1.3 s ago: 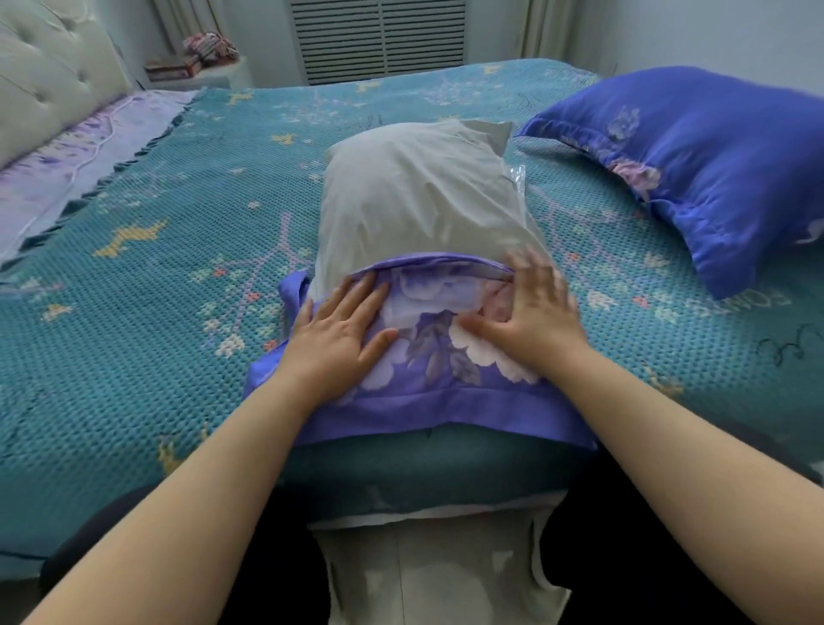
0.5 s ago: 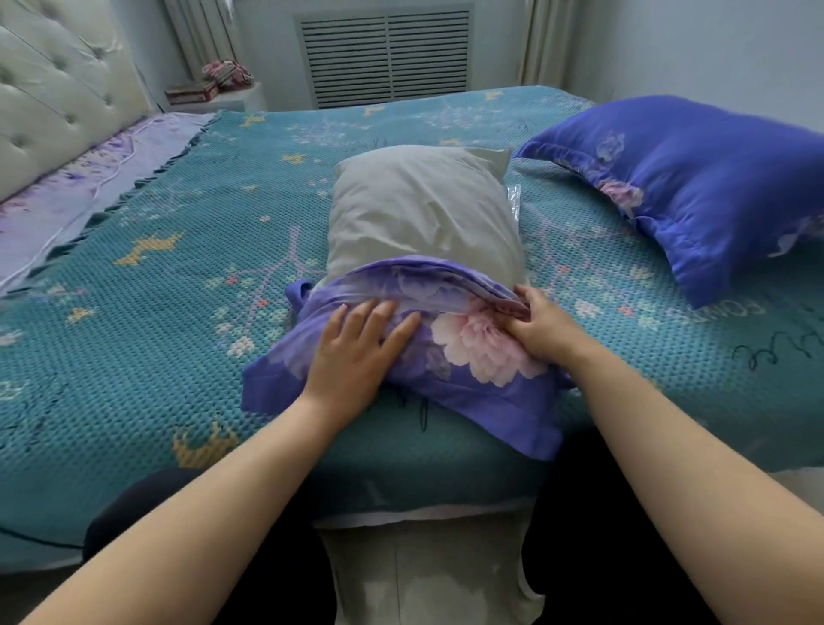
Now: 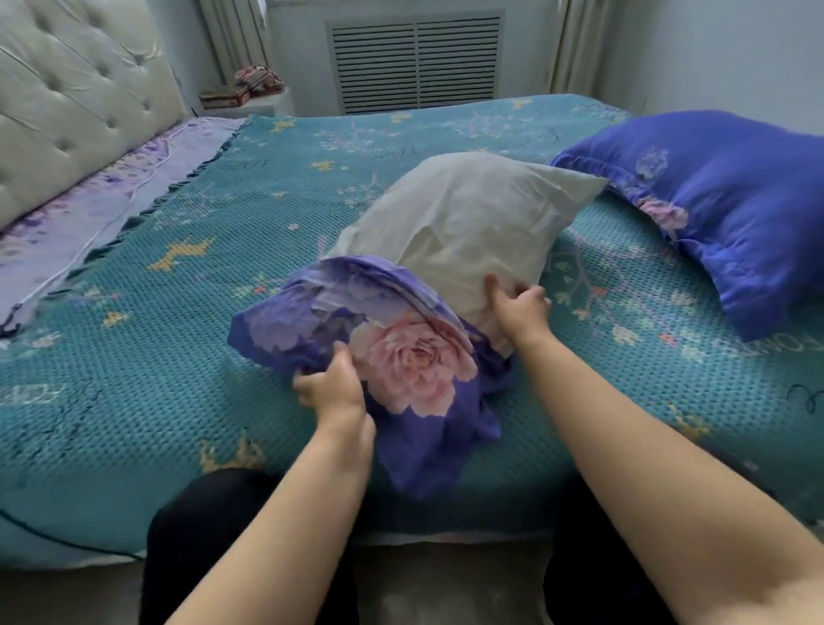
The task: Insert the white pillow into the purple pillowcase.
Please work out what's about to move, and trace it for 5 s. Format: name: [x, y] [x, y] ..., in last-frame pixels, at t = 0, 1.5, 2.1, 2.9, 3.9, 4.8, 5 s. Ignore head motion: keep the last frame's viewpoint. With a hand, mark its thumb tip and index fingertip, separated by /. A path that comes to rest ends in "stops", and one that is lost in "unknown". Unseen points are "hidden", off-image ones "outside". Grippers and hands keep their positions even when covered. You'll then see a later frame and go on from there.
white pillow: [457, 238] [531, 296] [532, 296] [550, 294] [611, 304] [593, 257] [602, 264]
purple floral pillowcase: [380, 354] [325, 304] [327, 299] [354, 316] [391, 321] [397, 339] [386, 337]
left hand: [351, 340]/[337, 359] [300, 342]/[279, 349] [302, 338]/[307, 344] [248, 304]/[255, 315] [245, 304]/[246, 295] [362, 276]/[361, 280] [279, 239]/[279, 244]
right hand: [488, 275]/[521, 293] [361, 347]/[364, 367] [362, 348]/[366, 370] [516, 360]/[513, 373] [528, 312]/[524, 320] [394, 235]/[414, 252] [403, 221]/[408, 237]

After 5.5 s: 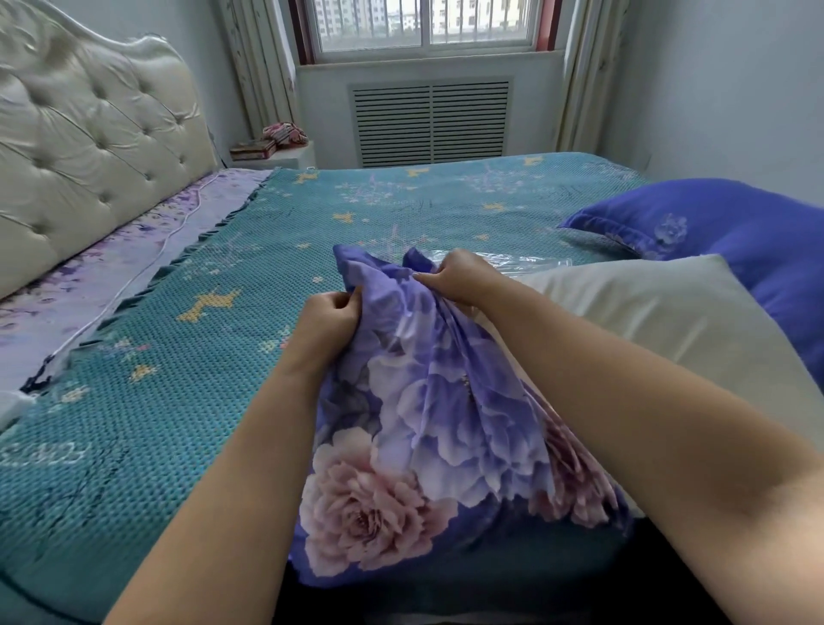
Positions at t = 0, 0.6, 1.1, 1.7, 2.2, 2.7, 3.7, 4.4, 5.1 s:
white pillow: [631, 329] [602, 383] [637, 392] [687, 415] [684, 359] [712, 389] [715, 341] [758, 381] [730, 388]
purple floral pillowcase: [431, 419] [435, 403] [445, 395] [467, 399] [464, 400] [481, 389] [471, 365] [508, 381] [493, 377]
left hand: [366, 289]/[365, 319] [333, 292]/[342, 317] [315, 292]/[329, 312] [312, 305]/[322, 321] [449, 320]/[431, 295] [495, 351]/[482, 318] [469, 410]/[484, 383] [477, 333]/[430, 304] [516, 351]/[502, 355]
right hand: [416, 275]/[443, 297] [521, 258]/[511, 249] [575, 246]/[564, 247] [643, 253]/[650, 260] [556, 305]/[570, 330] [591, 367]/[601, 375] [612, 366]/[615, 391] [556, 298]/[587, 300] [544, 349]/[580, 328]

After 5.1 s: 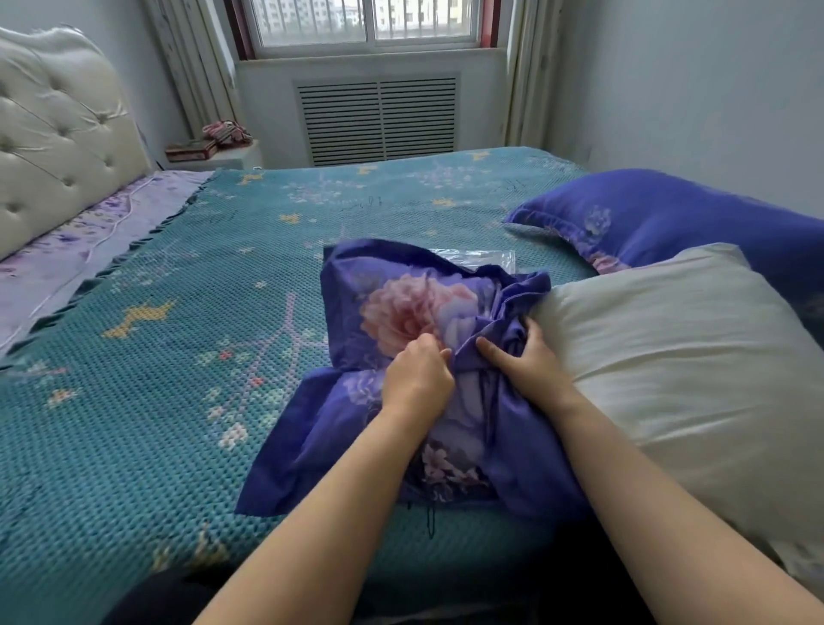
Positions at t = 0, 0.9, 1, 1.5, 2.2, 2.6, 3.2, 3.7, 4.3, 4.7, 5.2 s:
white pillow: [644, 367] [637, 383] [642, 384] [622, 382] [687, 415] [715, 420] [647, 316] [606, 354] [555, 399] [424, 385] [482, 414]
purple floral pillowcase: [431, 374] [424, 383] [427, 380] [389, 352] [405, 391] [433, 380] [440, 382] [447, 384] [416, 299] [383, 277] [418, 307]
left hand: [449, 346]/[438, 351] [341, 388]/[334, 378] [327, 393]/[306, 401] [244, 350]/[255, 366] [211, 412]/[192, 416] [349, 356]/[321, 320] [417, 337]/[402, 307] [443, 358]/[414, 322] [322, 228]/[315, 221] [384, 334]/[383, 316] [436, 389]/[439, 380]
right hand: [478, 343]/[515, 319] [460, 422]/[525, 343] [483, 418]/[541, 355] [476, 373]/[491, 374] [584, 334]/[625, 342] [613, 338]/[634, 329] [504, 259]/[535, 248] [514, 272]/[545, 284] [540, 229]/[528, 237] [476, 304]/[489, 313] [547, 303]/[530, 302]

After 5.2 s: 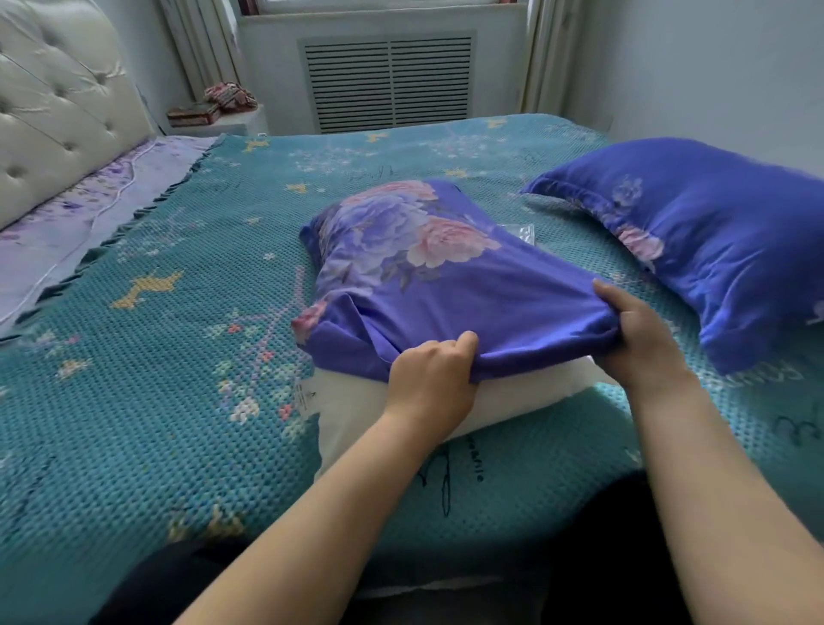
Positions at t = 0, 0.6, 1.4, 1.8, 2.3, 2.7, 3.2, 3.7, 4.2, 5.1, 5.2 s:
white pillow: [502, 397] [486, 424] [352, 506] [377, 508] hidden hidden hidden hidden hidden hidden hidden
purple floral pillowcase: [438, 283] [451, 291] [442, 343] [427, 350] [420, 351] [430, 350] [419, 359] [419, 352] [416, 361] [394, 342] [392, 344]
left hand: [455, 370]/[459, 361] [465, 372]/[451, 373] [467, 488]/[459, 484] [359, 470]/[376, 422] [395, 524]/[387, 519] [339, 505]/[347, 504] [363, 564]/[364, 552] [453, 460]/[439, 447] [364, 374]/[362, 389] [453, 443]/[469, 412] [470, 454]/[484, 445]
right hand: [577, 282]/[557, 280] [622, 392]/[630, 386] [454, 427]/[444, 381] [449, 500]/[441, 415] [460, 454]/[431, 413] [425, 485]/[424, 483] [459, 468]/[442, 459] [487, 451]/[511, 462] [508, 344]/[525, 347] [535, 374]/[539, 364] [526, 387]/[534, 357]

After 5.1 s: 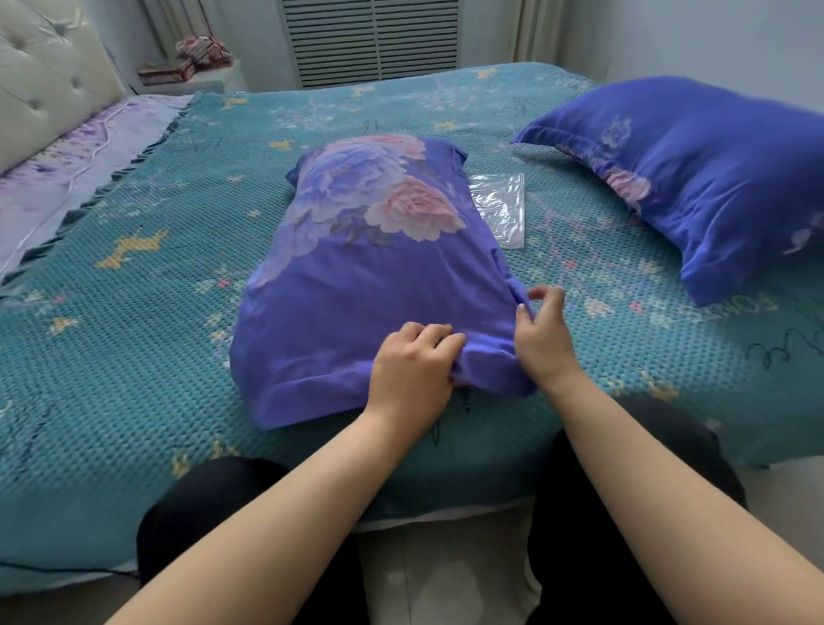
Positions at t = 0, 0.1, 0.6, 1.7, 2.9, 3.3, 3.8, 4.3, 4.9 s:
white pillow: hidden hidden hidden hidden [468, 227] [344, 269] [357, 263] [380, 293] [405, 310]
purple floral pillowcase: [380, 277] [378, 278] [400, 272] [396, 286] [412, 215] [388, 180] [343, 178] [351, 197] [377, 210]
left hand: [440, 370]/[456, 342] [457, 379]/[470, 373] [511, 425]/[512, 427] [447, 381]/[440, 314] [347, 324]/[326, 316] [274, 285]/[233, 278] [288, 355]/[244, 282] [346, 396]/[333, 330] [352, 246]/[333, 231]
right hand: [519, 306]/[523, 297] [510, 318]/[518, 290] [513, 438]/[502, 400] [456, 288]/[462, 270] [393, 273]/[390, 247] [434, 304]/[454, 292] [453, 266]/[448, 258] [390, 247]/[390, 194] [389, 279]/[410, 280]

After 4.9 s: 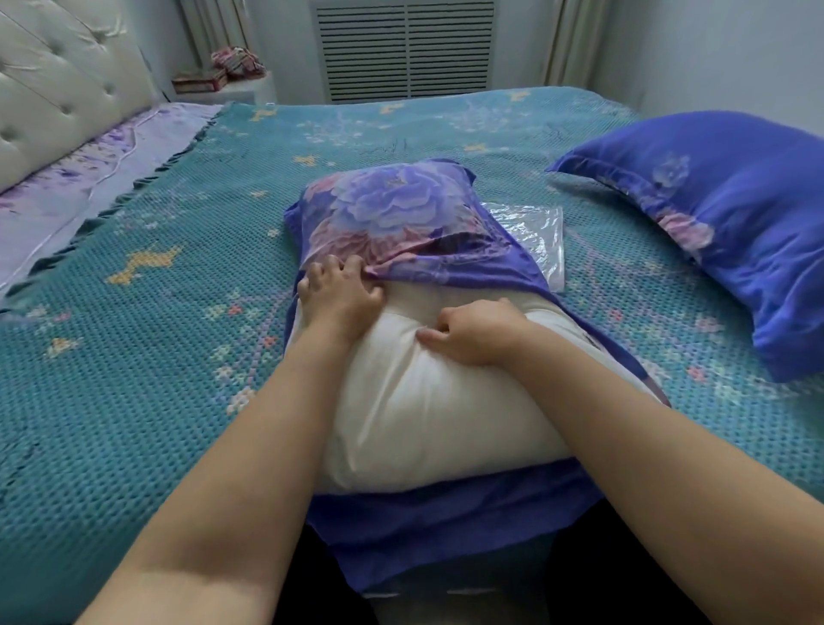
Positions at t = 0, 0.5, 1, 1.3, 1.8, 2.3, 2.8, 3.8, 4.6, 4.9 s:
white pillow: [431, 361] [436, 353] [433, 359] [432, 362] [438, 357] [442, 360] [440, 369] [442, 372] [428, 355] [439, 325]
purple floral pillowcase: [406, 245] [396, 234] [410, 232] [415, 239] [411, 235] [417, 243] [413, 248] [396, 262] [390, 256] [389, 223]
left hand: [377, 285]/[356, 266] [398, 281]/[383, 291] [376, 279]/[382, 270] [302, 301]/[309, 300] [320, 287]/[326, 277] [319, 322]/[324, 295] [322, 336]/[328, 336] [358, 405]/[319, 411] [352, 407]/[352, 401] [382, 390]/[357, 345]
right hand: [417, 328]/[438, 326] [488, 267]/[483, 246] [455, 288]/[479, 298] [541, 276]/[539, 266] [538, 258]/[536, 248] [536, 286]/[544, 279] [550, 294]/[546, 279] [398, 534]/[387, 424] [397, 329]/[408, 333] [408, 277]/[414, 274]

